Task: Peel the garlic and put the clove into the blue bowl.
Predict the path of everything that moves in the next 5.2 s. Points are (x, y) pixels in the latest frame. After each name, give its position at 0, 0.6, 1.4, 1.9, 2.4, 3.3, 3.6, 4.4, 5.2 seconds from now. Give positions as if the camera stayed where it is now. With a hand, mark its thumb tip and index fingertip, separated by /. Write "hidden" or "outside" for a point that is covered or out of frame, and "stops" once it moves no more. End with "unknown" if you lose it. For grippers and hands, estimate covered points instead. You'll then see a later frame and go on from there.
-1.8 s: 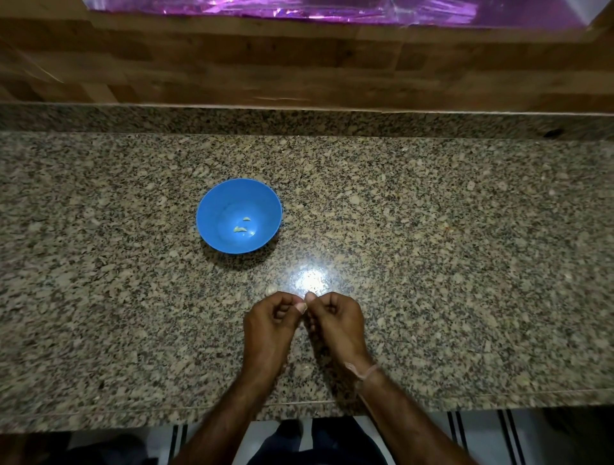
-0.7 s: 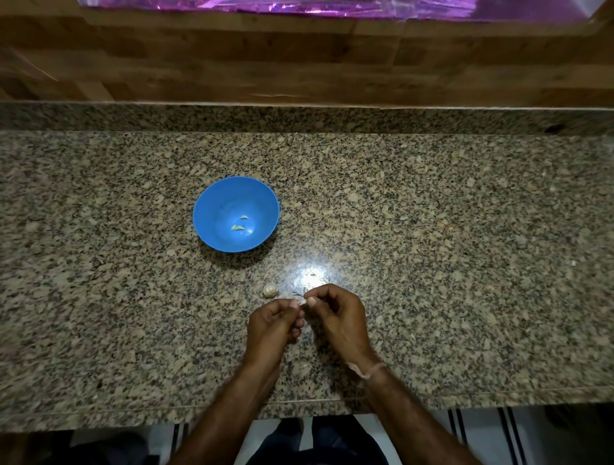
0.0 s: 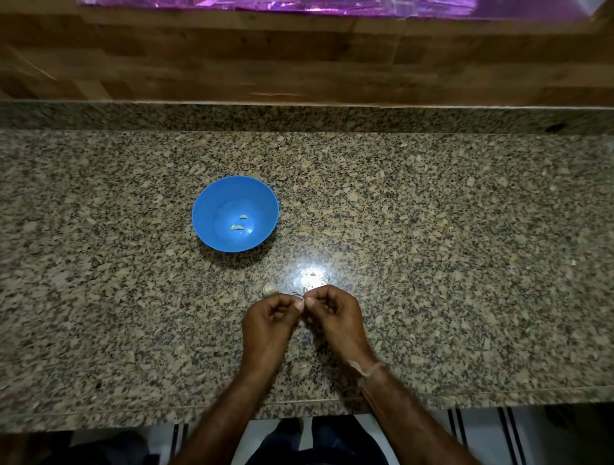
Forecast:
garlic clove: (302, 300) (299, 307) (304, 300) (304, 304) (307, 306) (308, 303) (307, 305) (306, 308) (252, 315)
left hand: (300, 302)/(303, 304) (290, 299)/(297, 310) (294, 299)/(298, 300) (296, 305)/(296, 309) (302, 305)/(302, 305) (295, 306)/(301, 294) (300, 304)/(304, 301) (300, 307)/(297, 315) (249, 320)/(245, 312)
right hand: (308, 299)/(306, 300) (301, 306)/(297, 301) (304, 306)/(302, 296) (307, 309)/(302, 299) (309, 310)/(305, 302) (313, 306)/(311, 300) (311, 306)/(309, 301) (313, 302)/(310, 309) (320, 318)/(312, 299)

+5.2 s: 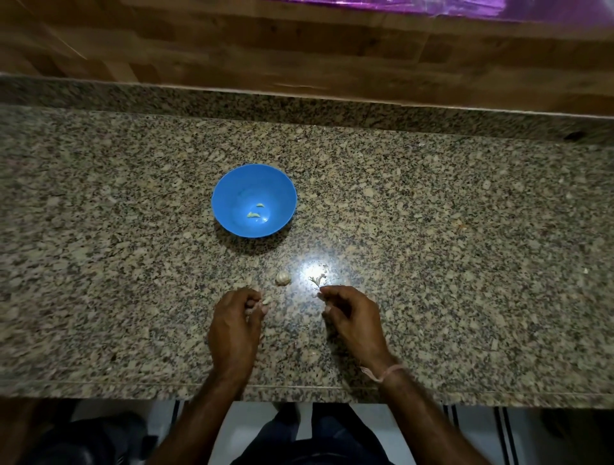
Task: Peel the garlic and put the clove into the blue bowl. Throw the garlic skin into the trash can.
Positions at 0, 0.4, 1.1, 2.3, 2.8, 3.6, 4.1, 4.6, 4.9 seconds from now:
garlic skin pieces: (317, 280) (317, 280) (325, 280) (292, 317) (291, 326) (286, 329) (232, 367) outside outside
left hand: (262, 305)/(259, 297) (309, 322)/(302, 303) (325, 286)/(327, 266) (292, 317)/(296, 317) (292, 323)/(295, 324) (288, 327)/(290, 329) (230, 368)/(231, 373) outside outside
right hand: (332, 308)/(324, 289) (377, 320)/(384, 289) (401, 312)/(395, 287) (320, 297)/(309, 291) (322, 309)/(314, 307) (316, 312)/(307, 313) (250, 356)/(255, 371) outside outside

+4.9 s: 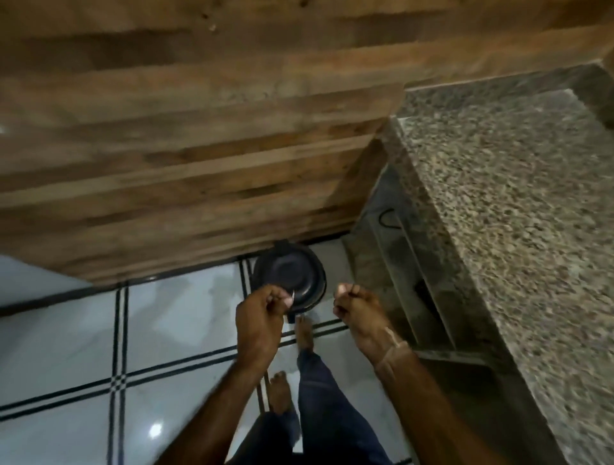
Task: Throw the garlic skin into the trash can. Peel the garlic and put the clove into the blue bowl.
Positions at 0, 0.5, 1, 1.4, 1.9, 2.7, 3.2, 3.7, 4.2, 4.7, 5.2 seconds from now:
garlic skin pieces: (290, 299) (274, 289) hidden hidden hidden hidden hidden hidden hidden hidden hidden
left hand: (287, 303)/(291, 299) (275, 289)/(276, 289) (283, 283)/(282, 281) (287, 267)/(283, 263) (293, 253)/(302, 257) (539, 422)/(537, 396) outside outside outside outside outside
right hand: (335, 294)/(336, 296) (299, 289)/(297, 288) (297, 280)/(292, 275) (291, 271)/(292, 271) (290, 260)/(291, 261) (591, 453)/(561, 426) outside outside outside outside outside

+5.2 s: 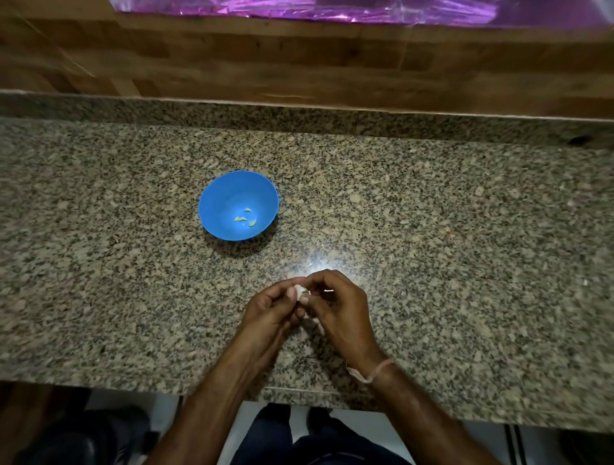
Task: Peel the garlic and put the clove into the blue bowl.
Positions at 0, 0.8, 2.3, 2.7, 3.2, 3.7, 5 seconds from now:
small garlic bulb: (301, 292) (313, 308) (279, 287) stops
garlic clove: hidden hidden (308, 317) (288, 316) (287, 306) (290, 304) (297, 302)
left hand: (297, 289)/(307, 282) (313, 305)/(322, 301) (291, 325)/(276, 307) (284, 310)/(285, 319) (285, 301)/(288, 310) (285, 301)/(289, 312) (295, 299)/(296, 316)
right hand: (304, 296)/(303, 286) (321, 307)/(322, 310) (311, 320)/(309, 321) (290, 325)/(286, 323) (288, 301)/(286, 315) (295, 300)/(293, 317) (301, 302)/(297, 303)

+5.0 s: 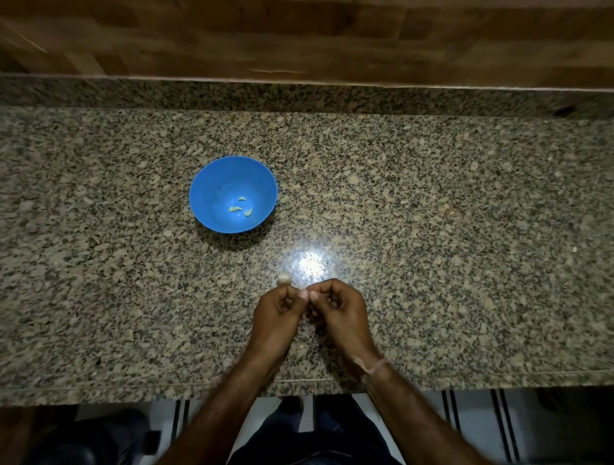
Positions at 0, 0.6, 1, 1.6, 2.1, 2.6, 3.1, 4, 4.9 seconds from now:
garlic clove: (308, 292) (311, 295) (314, 298) (321, 284) (318, 293) (317, 291) (320, 292) (314, 295) (320, 291)
left hand: (305, 290)/(309, 307) (308, 294)/(309, 295) (308, 295)/(311, 294) (308, 307)/(311, 308) (312, 294)/(315, 290) (314, 297)/(314, 290) (311, 292)/(317, 290) (306, 293)/(311, 297) (312, 295)/(315, 293)
right hand: (311, 292)/(307, 293) (316, 294)/(315, 298) (319, 291)/(320, 305) (323, 279)/(317, 297) (318, 285)/(312, 298) (318, 284)/(313, 297) (320, 283)/(317, 296) (314, 295)/(314, 293) (319, 291)/(314, 288)

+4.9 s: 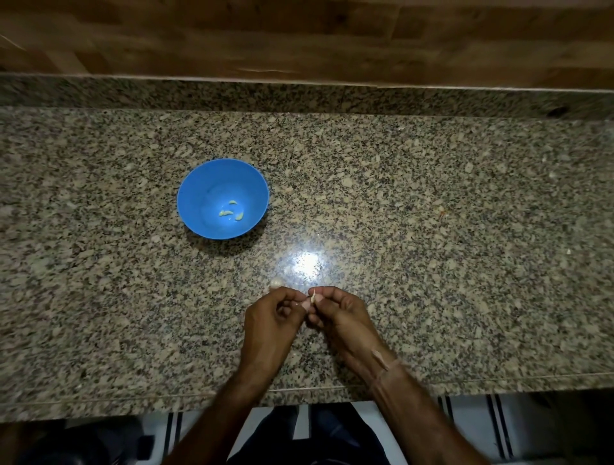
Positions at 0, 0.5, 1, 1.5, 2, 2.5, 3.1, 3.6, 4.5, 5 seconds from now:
right hand: (312, 298)/(307, 295) (312, 305)/(308, 304) (311, 307)/(308, 307) (317, 303)/(314, 301) (315, 302)/(315, 300) (315, 301)/(315, 303) (316, 300)/(313, 304) (315, 303)/(312, 305) (318, 298)/(314, 307) (318, 304)/(314, 299)

